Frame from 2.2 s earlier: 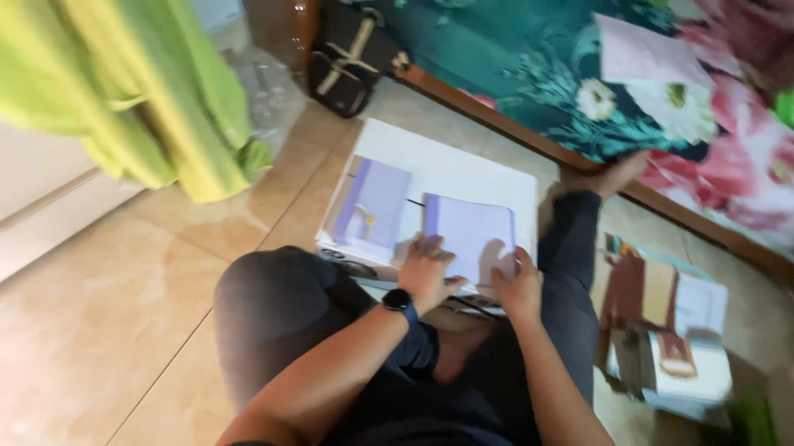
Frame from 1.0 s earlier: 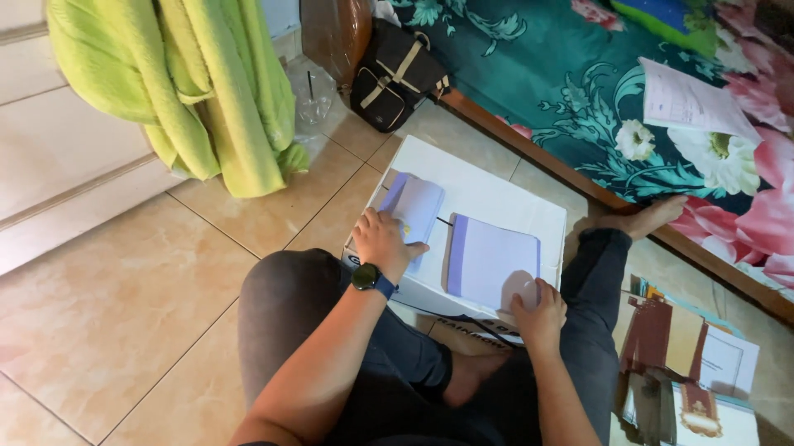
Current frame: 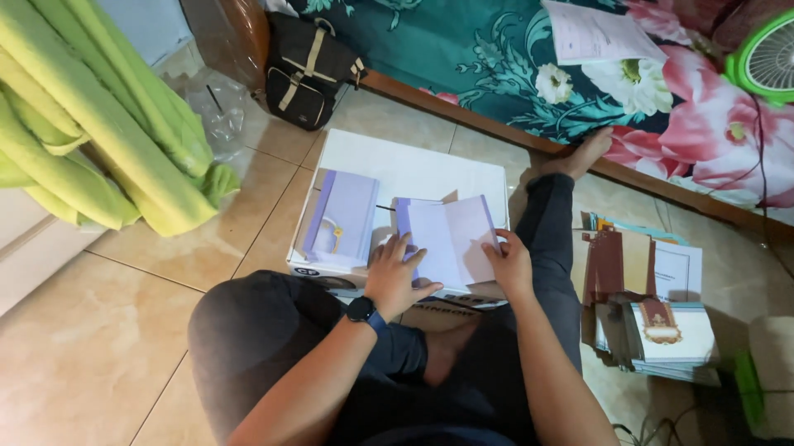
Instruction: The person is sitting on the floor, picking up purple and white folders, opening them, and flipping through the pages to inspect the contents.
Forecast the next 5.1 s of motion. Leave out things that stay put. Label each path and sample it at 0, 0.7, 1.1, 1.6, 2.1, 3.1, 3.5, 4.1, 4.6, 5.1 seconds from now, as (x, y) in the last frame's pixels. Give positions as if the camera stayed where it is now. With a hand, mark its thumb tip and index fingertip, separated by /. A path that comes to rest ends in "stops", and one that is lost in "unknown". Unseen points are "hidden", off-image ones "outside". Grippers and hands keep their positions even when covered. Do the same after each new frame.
purple folded card: (342, 218) (342, 218) (342, 218) (342, 218) (342, 218) (432, 241) (453, 238) (446, 238) stops
left hand: (440, 286)/(424, 252) (432, 283)/(421, 255) (434, 277)/(421, 254) (437, 276)/(421, 254) (400, 255)/(403, 247) (459, 306)/(461, 286) (440, 286)/(426, 254) (435, 286)/(421, 258) stops
right hand: (485, 248)/(493, 235) (460, 267)/(473, 247) (454, 272)/(449, 249) (436, 248)/(440, 221) (453, 299)/(445, 271) (455, 264)/(464, 262) (485, 254)/(497, 235) (471, 261)/(483, 243) (469, 264)/(481, 245) (476, 270)/(486, 249)

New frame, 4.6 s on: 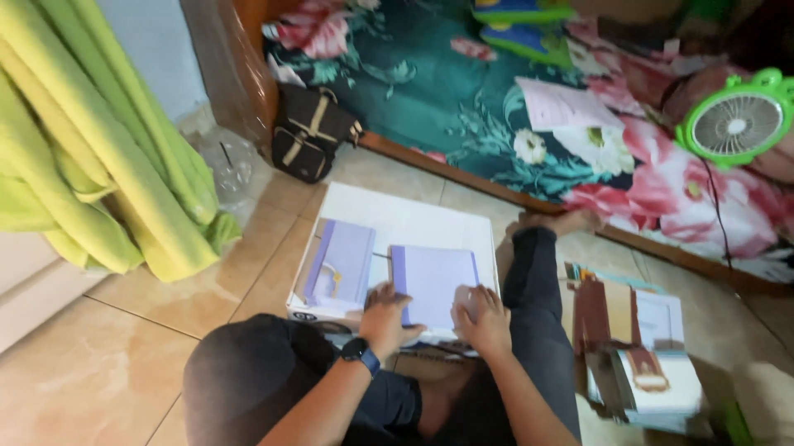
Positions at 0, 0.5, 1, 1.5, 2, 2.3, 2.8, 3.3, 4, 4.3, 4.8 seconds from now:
purple folded card: (341, 264) (341, 264) (339, 260) (341, 270) (450, 275) (434, 289) (438, 287) (438, 287) (438, 287) hidden hidden
purple folded card: hidden hidden hidden hidden (337, 268) (337, 268) (337, 268) (337, 268) (370, 266) (417, 282) (435, 287)
left hand: (421, 331)/(409, 301) (426, 331)/(412, 304) (363, 288)/(319, 278) (370, 287)/(362, 270) (436, 327)/(429, 297) (427, 336)/(411, 301) (427, 328)/(410, 298) (418, 306)/(404, 283) (406, 304)/(399, 289) (453, 344)/(448, 317) (428, 329)/(408, 297)
right hand: (459, 309)/(470, 290) (466, 314)/(474, 294) (460, 317)/(470, 295) (457, 309)/(467, 291) (482, 297)/(490, 284) (465, 305)/(482, 285) (463, 313)/(472, 297) (461, 316)/(474, 297) (452, 308)/(460, 292) (471, 304)/(471, 289) (477, 309)/(486, 290)

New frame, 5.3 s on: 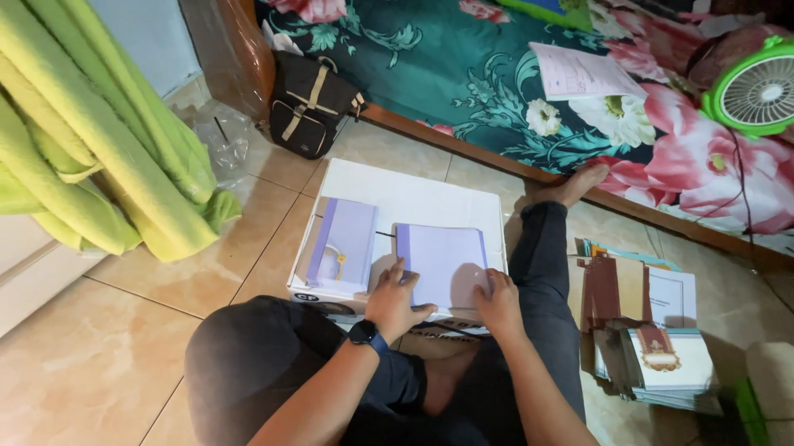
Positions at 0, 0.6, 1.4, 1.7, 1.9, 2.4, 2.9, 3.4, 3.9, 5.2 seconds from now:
purple folded card: (341, 244) (341, 244) (341, 242) (341, 241) (337, 253) (411, 257) (450, 262) (448, 270) stops
purple folded card: hidden hidden hidden hidden hidden (341, 246) (341, 246) (341, 246) (341, 246) (419, 259)
left hand: (430, 310)/(415, 276) (429, 308)/(413, 280) (366, 264)/(325, 258) (368, 266)/(323, 249) (376, 267)/(366, 249) (456, 309)/(451, 291) (441, 298)/(411, 268) (437, 306)/(413, 272) (372, 268)/(333, 245) (437, 312)/(434, 282)
right hand: (476, 287)/(487, 271) (431, 257)/(434, 231) (434, 299)/(442, 265) (436, 299)/(442, 266) (435, 301)/(441, 268) (465, 285)/(460, 266) (485, 288)/(496, 263) (465, 289)/(486, 270) (467, 287)/(482, 265) (435, 272)/(425, 270)

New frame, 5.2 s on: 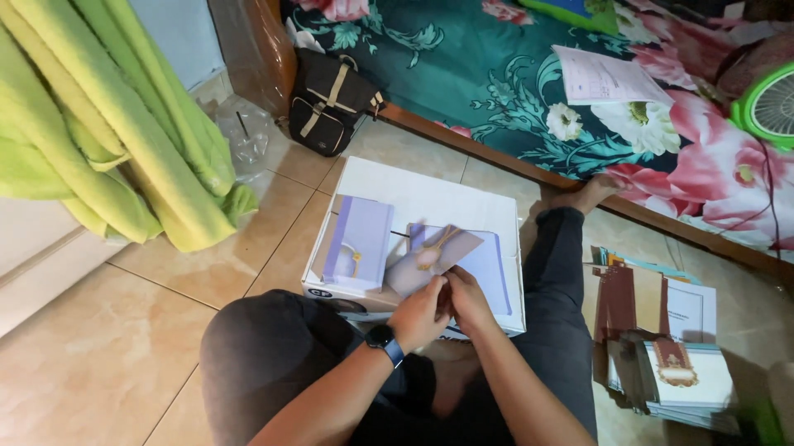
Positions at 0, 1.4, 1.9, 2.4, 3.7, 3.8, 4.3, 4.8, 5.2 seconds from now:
purple folded card: (432, 259) (456, 266) (463, 266) (463, 266) (463, 266) hidden hidden hidden hidden
purple folded card: (359, 242) (359, 242) (359, 242) (359, 242) (448, 261) (458, 256) (457, 264) stops
left hand: (446, 313)/(444, 283) (436, 309)/(427, 288) (442, 310)/(431, 287) (444, 300)/(432, 282) (425, 275)/(424, 274) (413, 267)/(411, 266) (446, 303)/(427, 279) (442, 310)/(426, 282) (442, 308)/(425, 287)
right hand: (446, 273)/(436, 271) (496, 277)/(504, 276) (482, 285)/(498, 265) (488, 285)/(500, 266) (460, 287)/(460, 280) (483, 285)/(484, 287) (488, 292)/(508, 276) (459, 285)/(459, 263) (453, 289)/(456, 261)

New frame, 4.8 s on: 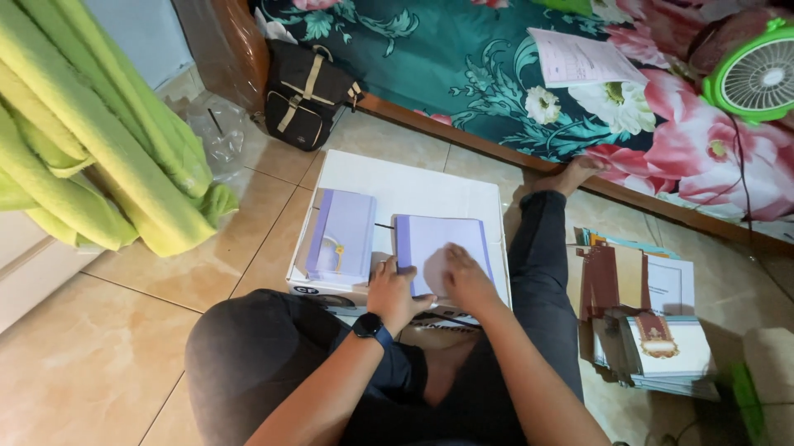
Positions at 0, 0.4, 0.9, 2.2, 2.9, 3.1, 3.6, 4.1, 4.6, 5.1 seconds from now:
purple folded card: (341, 237) (341, 237) (341, 237) (442, 257) (444, 256) (444, 256) (444, 256) (444, 256) hidden hidden
purple folded card: hidden hidden hidden (341, 237) (341, 237) (341, 237) (349, 232) (408, 259) (450, 256) (443, 260)
left hand: (431, 301)/(414, 273) (432, 298)/(413, 279) (364, 251)/(328, 244) (432, 300)/(418, 268) (430, 310)/(418, 281) (377, 253)/(353, 237) (373, 267)/(320, 240) (456, 301)/(457, 297) (438, 300)/(420, 268) (438, 304)/(414, 268)
right hand: (447, 274)/(445, 252) (442, 278)/(442, 250) (440, 302)/(447, 269) (467, 277)/(484, 253) (433, 280)/(438, 253) (436, 277)/(440, 249) (437, 278)/(442, 253) (452, 272)/(447, 258) (482, 276)/(497, 253) (476, 275)/(483, 256)

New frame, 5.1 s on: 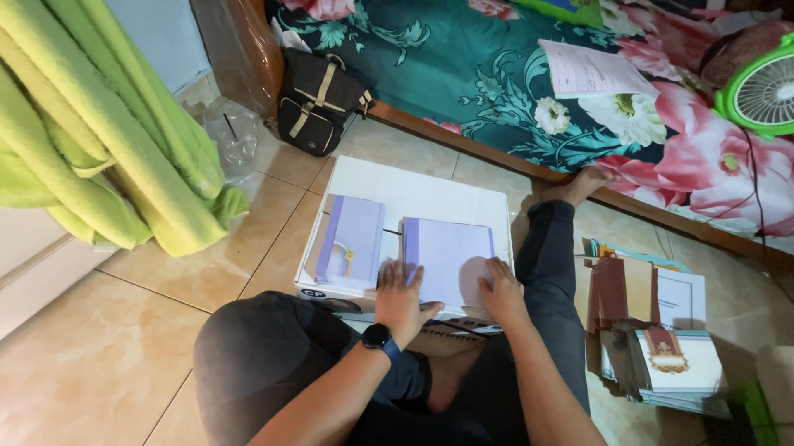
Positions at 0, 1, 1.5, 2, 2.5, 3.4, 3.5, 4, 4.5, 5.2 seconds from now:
purple folded card: (350, 240) (350, 240) (353, 235) (448, 248) (446, 258) (447, 260) (447, 260) (447, 260) (447, 260) hidden
purple folded card: hidden hidden hidden (347, 239) (347, 239) (347, 239) (347, 239) (348, 232) (348, 234) (450, 258)
left hand: (442, 305)/(419, 268) (374, 256)/(344, 241) (357, 259)/(341, 248) (453, 306)/(453, 281) (440, 306)/(426, 277) (435, 303)/(418, 277) (434, 304)/(417, 277) (370, 260)/(324, 244) (382, 263)/(375, 255) (439, 301)/(429, 274)
right hand: (480, 278)/(487, 259) (453, 287)/(462, 262) (445, 294)/(450, 269) (491, 272)/(494, 258) (479, 271)/(490, 255) (471, 282)/(491, 258) (470, 281)/(489, 260) (469, 283)/(488, 261) (464, 283)/(473, 264) (481, 275)/(499, 252)

